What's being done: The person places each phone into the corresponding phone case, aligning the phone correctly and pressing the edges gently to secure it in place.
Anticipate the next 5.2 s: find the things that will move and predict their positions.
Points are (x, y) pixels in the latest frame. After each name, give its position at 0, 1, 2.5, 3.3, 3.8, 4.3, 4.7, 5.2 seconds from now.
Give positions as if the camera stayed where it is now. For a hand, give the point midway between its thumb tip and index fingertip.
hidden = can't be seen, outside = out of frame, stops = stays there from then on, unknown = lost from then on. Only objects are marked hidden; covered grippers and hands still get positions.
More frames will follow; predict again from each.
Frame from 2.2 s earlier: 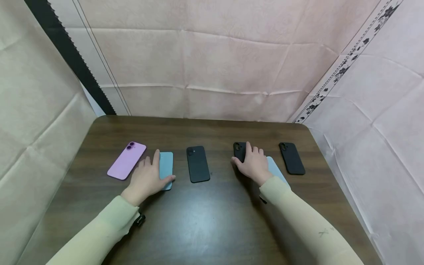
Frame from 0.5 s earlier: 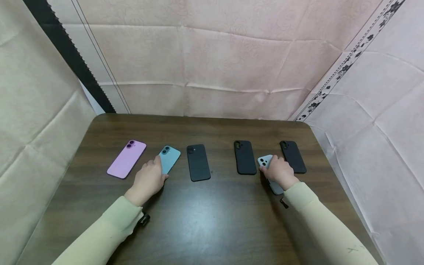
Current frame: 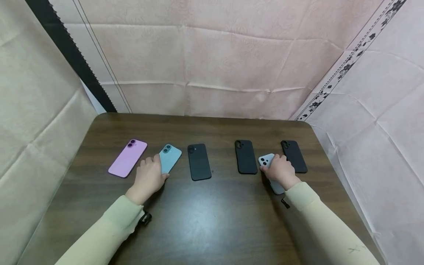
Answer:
teal smartphone: (165, 163) (164, 166) (180, 168) (193, 168) stops
light blue phone case: (274, 174) (277, 172) (246, 157) (212, 165) (210, 166) (208, 168) stops
left hand: (161, 167) (158, 162) (175, 162) (186, 161) (189, 162) (192, 162) stops
right hand: (268, 163) (274, 158) (251, 145) (217, 151) (215, 152) (213, 155) stops

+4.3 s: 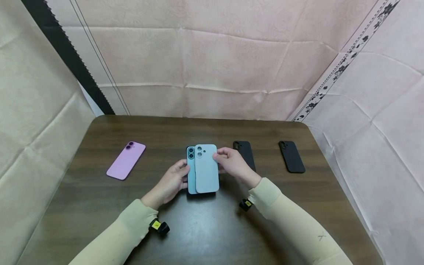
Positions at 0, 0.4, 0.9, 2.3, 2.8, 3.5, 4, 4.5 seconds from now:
teal smartphone: (192, 171) (192, 171) (192, 172) (201, 173) (203, 174) (205, 177) stops
light blue phone case: (207, 169) (206, 169) (205, 170) (203, 173) (204, 174) (205, 177) stops
left hand: (191, 164) (191, 164) (191, 164) (197, 168) (198, 169) (200, 170) stops

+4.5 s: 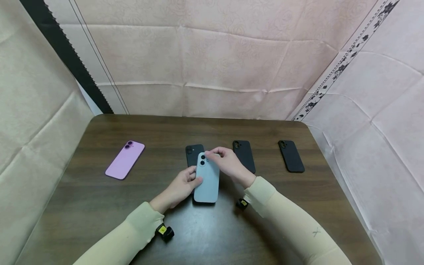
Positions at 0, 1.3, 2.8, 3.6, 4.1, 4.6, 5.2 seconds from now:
teal smartphone: (207, 178) (202, 173) (202, 162) (197, 154) stops
light blue phone case: (207, 178) (202, 173) (202, 162) (197, 154) stops
left hand: (202, 172) (197, 168) (195, 168) (190, 160) stops
right hand: (206, 155) (208, 156) (209, 158) (205, 166) stops

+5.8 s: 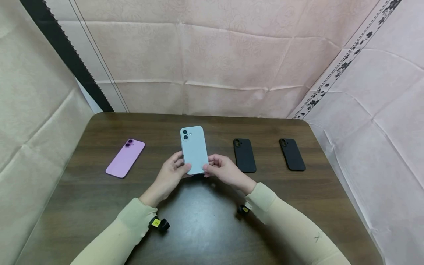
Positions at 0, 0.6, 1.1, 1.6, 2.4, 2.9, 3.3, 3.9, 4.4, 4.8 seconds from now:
left hand: (188, 157) (188, 158) (190, 162) (187, 158) (187, 158) (190, 162) (192, 165) (192, 169) stops

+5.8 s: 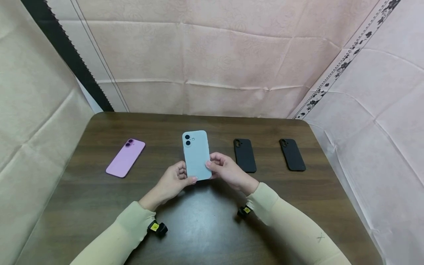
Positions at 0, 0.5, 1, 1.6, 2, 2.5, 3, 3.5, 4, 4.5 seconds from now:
teal smartphone: (197, 155) (197, 156) (196, 161) (191, 167) (191, 164) (193, 166) (192, 165) (194, 161) (200, 152) (201, 154)
light blue phone case: (197, 155) (197, 156) (196, 161) (191, 167) (191, 164) (193, 166) (192, 165) (194, 161) (200, 152) (201, 154)
left hand: (194, 174) (188, 162) (186, 159) (179, 149) (177, 146) (179, 147) (178, 147) (185, 155) (191, 167) (191, 169)
right hand: (204, 163) (203, 163) (203, 168) (200, 172) (195, 179) (193, 181) (196, 173) (199, 167) (204, 160) (206, 156)

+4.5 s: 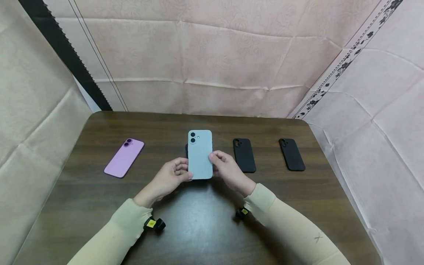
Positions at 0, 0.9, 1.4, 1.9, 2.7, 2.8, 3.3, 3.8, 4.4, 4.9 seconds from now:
teal smartphone: (200, 155) (202, 171) (198, 172) (196, 172) (191, 176) (189, 177) (173, 179) (166, 182) (163, 185) (163, 185)
light blue phone case: (200, 155) (202, 171) (198, 172) (196, 172) (191, 176) (189, 177) (173, 179) (166, 182) (163, 185) (163, 185)
left hand: (191, 169) (190, 183) (191, 169) (189, 166) (183, 170) (181, 172) (164, 173) (156, 173) (156, 177) (158, 181)
right hand: (206, 156) (210, 150) (207, 151) (205, 152) (198, 165) (196, 167) (182, 168) (176, 171) (174, 173) (176, 179)

